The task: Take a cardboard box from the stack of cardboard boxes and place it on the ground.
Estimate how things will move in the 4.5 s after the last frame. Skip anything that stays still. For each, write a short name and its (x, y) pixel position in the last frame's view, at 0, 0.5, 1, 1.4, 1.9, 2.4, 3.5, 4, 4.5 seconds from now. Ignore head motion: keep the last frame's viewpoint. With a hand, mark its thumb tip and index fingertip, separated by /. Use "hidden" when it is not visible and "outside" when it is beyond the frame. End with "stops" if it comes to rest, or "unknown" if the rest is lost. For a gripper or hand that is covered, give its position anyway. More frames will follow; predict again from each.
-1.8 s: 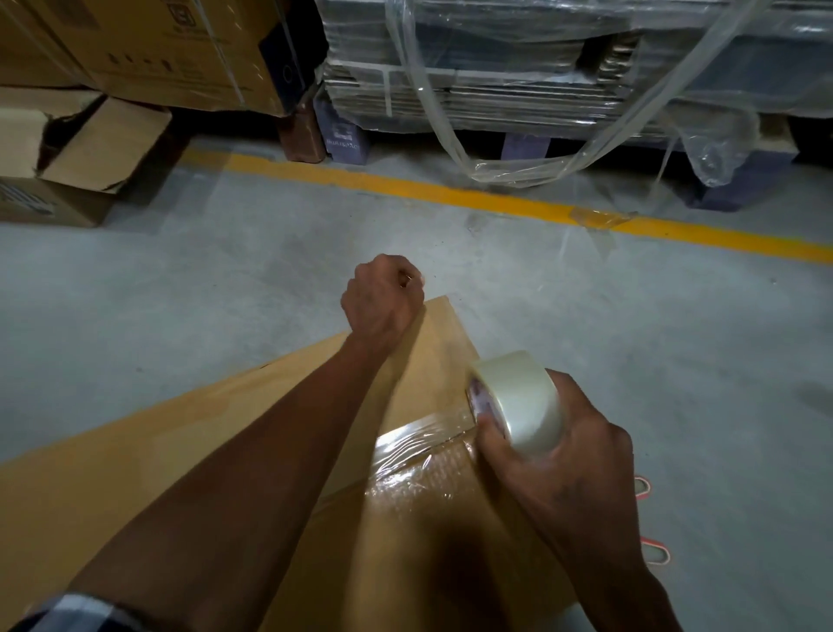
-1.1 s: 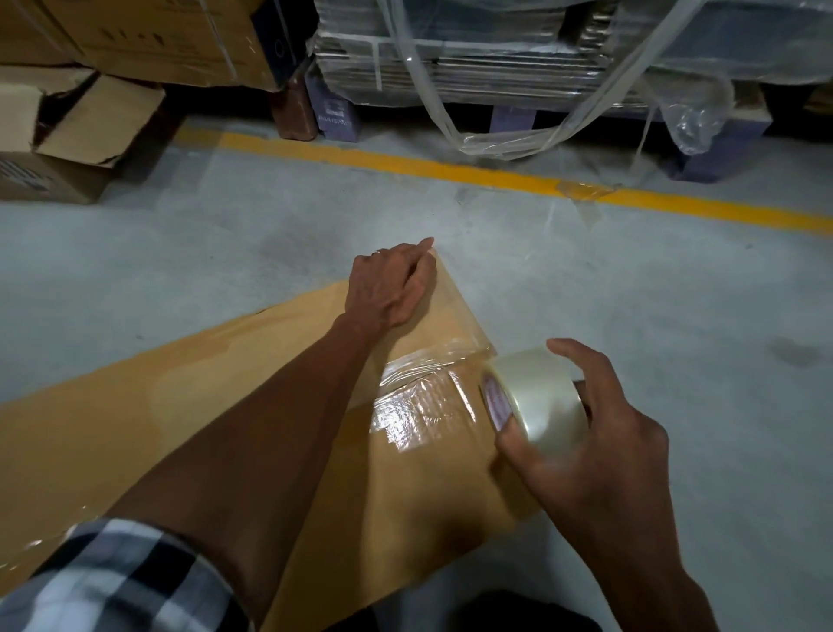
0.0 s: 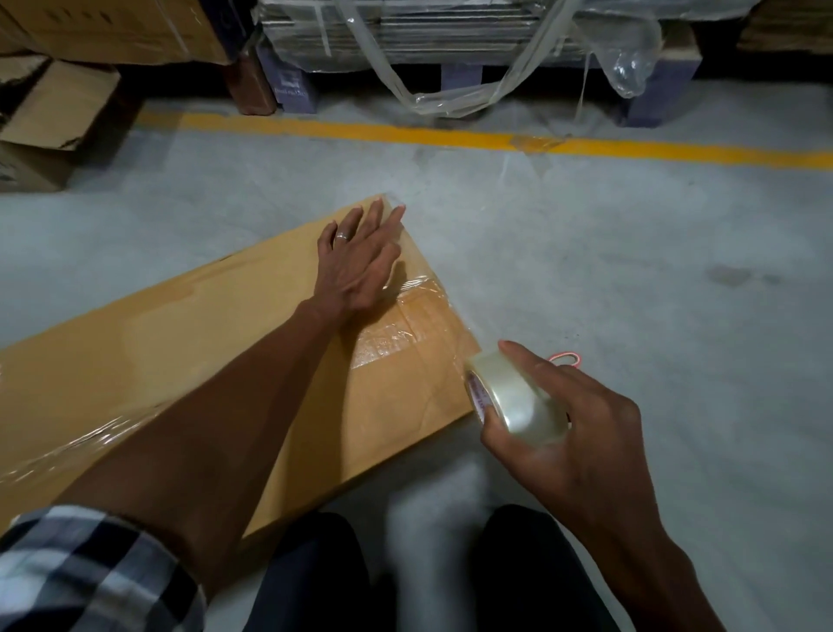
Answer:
roll of clear packing tape: (517, 397) (532, 435) (521, 441) (529, 439) (540, 438) hidden (396, 415) (394, 438) (393, 438)
orange-handled scissors: (560, 361) (560, 361) (560, 361) (560, 361) (560, 361) (560, 361) (560, 361) (560, 361) (533, 392)
left hand: (393, 253)/(395, 207) (406, 238)/(399, 210) (435, 269)/(406, 218) (424, 246)/(418, 249) (401, 212)/(393, 218) (425, 216)/(386, 167) (369, 361)/(357, 294) (402, 419)/(398, 389) (403, 409)/(408, 393)
right hand: (482, 410)/(505, 344) (507, 449)/(500, 399) (499, 451)/(504, 400) (458, 302)/(453, 297) (446, 313)/(445, 311) (500, 405)/(497, 399) (417, 388)/(430, 357) (415, 401)/(416, 401) (572, 413)/(571, 377)

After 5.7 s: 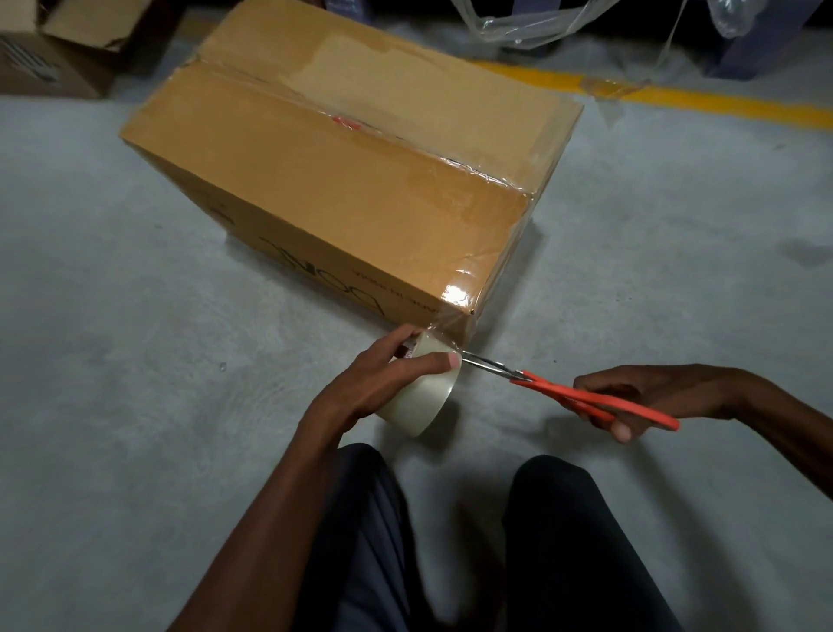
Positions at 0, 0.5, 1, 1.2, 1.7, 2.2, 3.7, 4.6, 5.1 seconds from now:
taped brown cardboard box: (351, 156) (351, 156) (351, 156) (351, 156) (351, 156) (351, 156) (425, 151) (498, 145) (454, 157)
roll of clear packing tape: (420, 386) (423, 391) (416, 392) (415, 389) (389, 421) (375, 338) (321, 266) (431, 353) (576, 372)
orange-handled scissors: hidden (533, 363) (523, 359) (523, 356) (523, 371) (550, 376) stops
left hand: (455, 351)/(445, 341) (449, 352)/(447, 357) (441, 355)/(453, 352) (439, 355)/(453, 348) (422, 391)/(436, 384) (393, 320)/(409, 292) (337, 229)/(353, 199) (445, 299)/(460, 290) (587, 305)/(612, 293)

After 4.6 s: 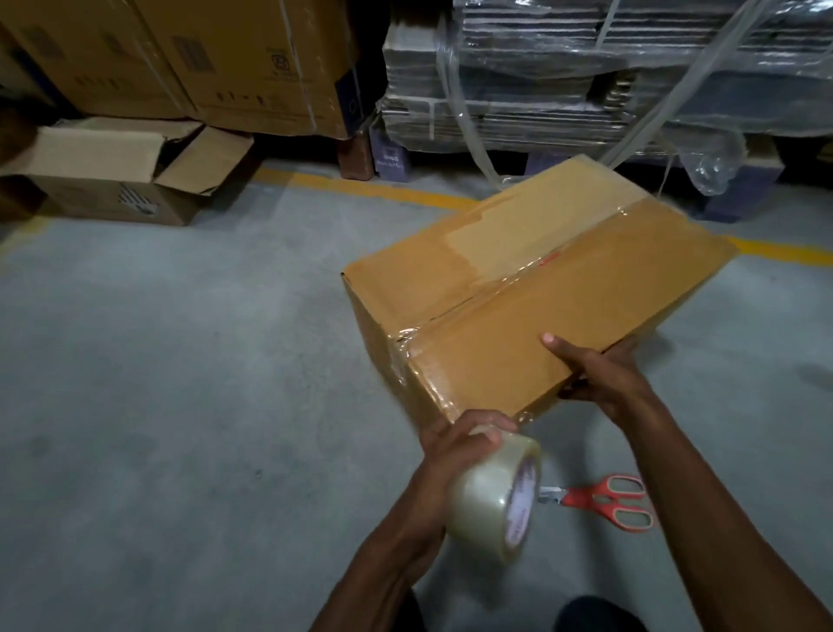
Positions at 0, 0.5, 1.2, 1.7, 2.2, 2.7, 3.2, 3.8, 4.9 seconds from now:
taped brown cardboard box: (527, 287) (490, 298) (460, 284) (460, 294) (460, 294) (460, 294) (460, 294) (460, 294) (469, 297)
roll of clear packing tape: (496, 495) (630, 522) (527, 424) (420, 371) (397, 376) (473, 403) (446, 397) (460, 398) (571, 418)
left hand: (504, 442)/(514, 431) (632, 454)/(654, 447) (522, 376)/(528, 364) (379, 345)/(387, 345) (319, 361)/(322, 362) (323, 380)/(326, 384) (310, 377)/(311, 385) (336, 384)/(312, 383) (432, 457)/(394, 362)
right hand: (541, 338)/(591, 334) (557, 316)/(574, 270) (529, 281)/(539, 273) (440, 409)/(444, 370) (396, 404)/(400, 361) (483, 439)/(485, 383) (451, 426)/(450, 370) (461, 432)/(459, 380) (569, 458)/(566, 404)

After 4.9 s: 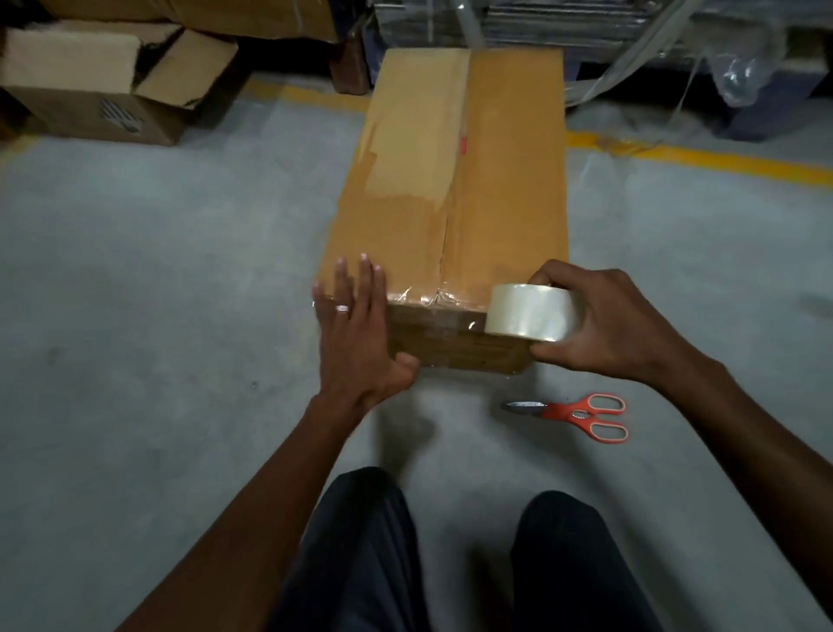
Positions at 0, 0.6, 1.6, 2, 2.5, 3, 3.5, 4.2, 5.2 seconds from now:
roll of clear packing tape: (534, 313) (576, 315) (627, 332) (623, 331) (608, 335) (608, 335) (608, 335) (619, 335) (642, 334)
left hand: (407, 361)/(372, 271) (465, 365)/(438, 266) (513, 376)/(498, 279) (557, 321)/(573, 288) (429, 303)/(442, 269) (345, 308)/(352, 266) (329, 303)/(315, 271) (611, 335)/(579, 325) (646, 333)/(617, 334)
right hand: (531, 353)/(534, 304) (577, 347)/(558, 298) (613, 352)/(616, 316) (592, 346)/(605, 282) (441, 317)/(443, 308) (522, 328)/(519, 320) (549, 335)/(542, 322) (616, 334)/(610, 327) (597, 454)/(587, 420)

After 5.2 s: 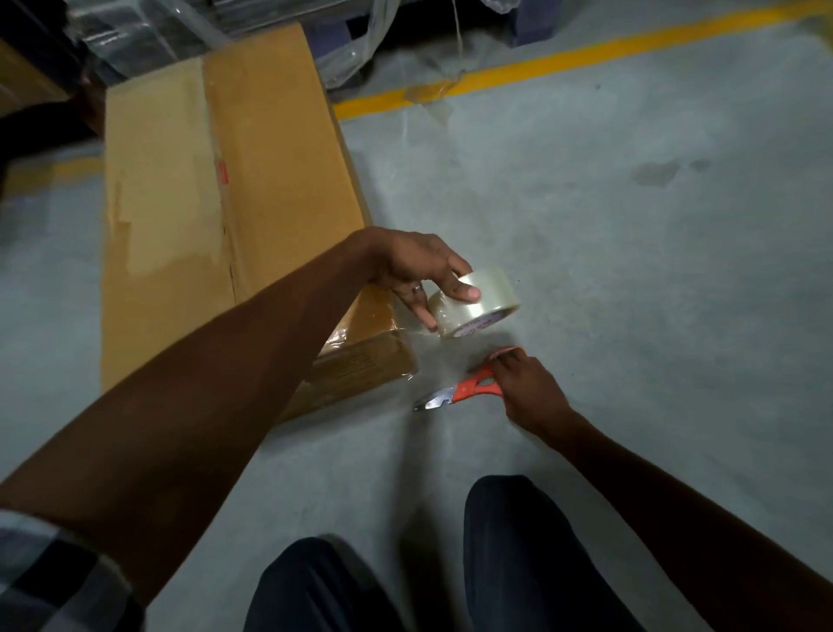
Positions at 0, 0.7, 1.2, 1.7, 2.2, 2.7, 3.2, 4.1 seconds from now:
roll of clear packing tape: (474, 302) (487, 285) (490, 285) (488, 285) (468, 213) (469, 200) (476, 252) (525, 328)
orange-handled scissors: (471, 387) (469, 381) (466, 375) (468, 380) (486, 350) (504, 371) stops
left hand: (477, 299)/(465, 303) (483, 281)/(482, 285) (486, 280)/(480, 282) (484, 283)/(483, 282) (468, 219)/(466, 219) (466, 211)/(468, 204) (455, 282)/(463, 254) (512, 361)/(482, 309)

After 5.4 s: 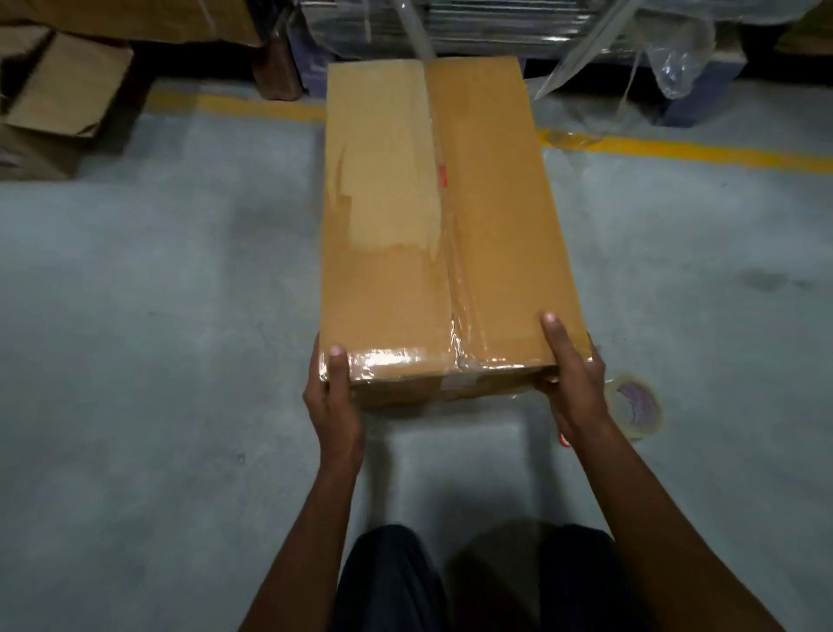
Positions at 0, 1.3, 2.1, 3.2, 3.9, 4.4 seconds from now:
taped brown cardboard box: (445, 228) outside outside outside outside outside
left hand: (335, 345)/(331, 334) outside outside outside outside outside
right hand: (547, 318)/(550, 313) (370, 181)/(444, 229) outside outside outside outside

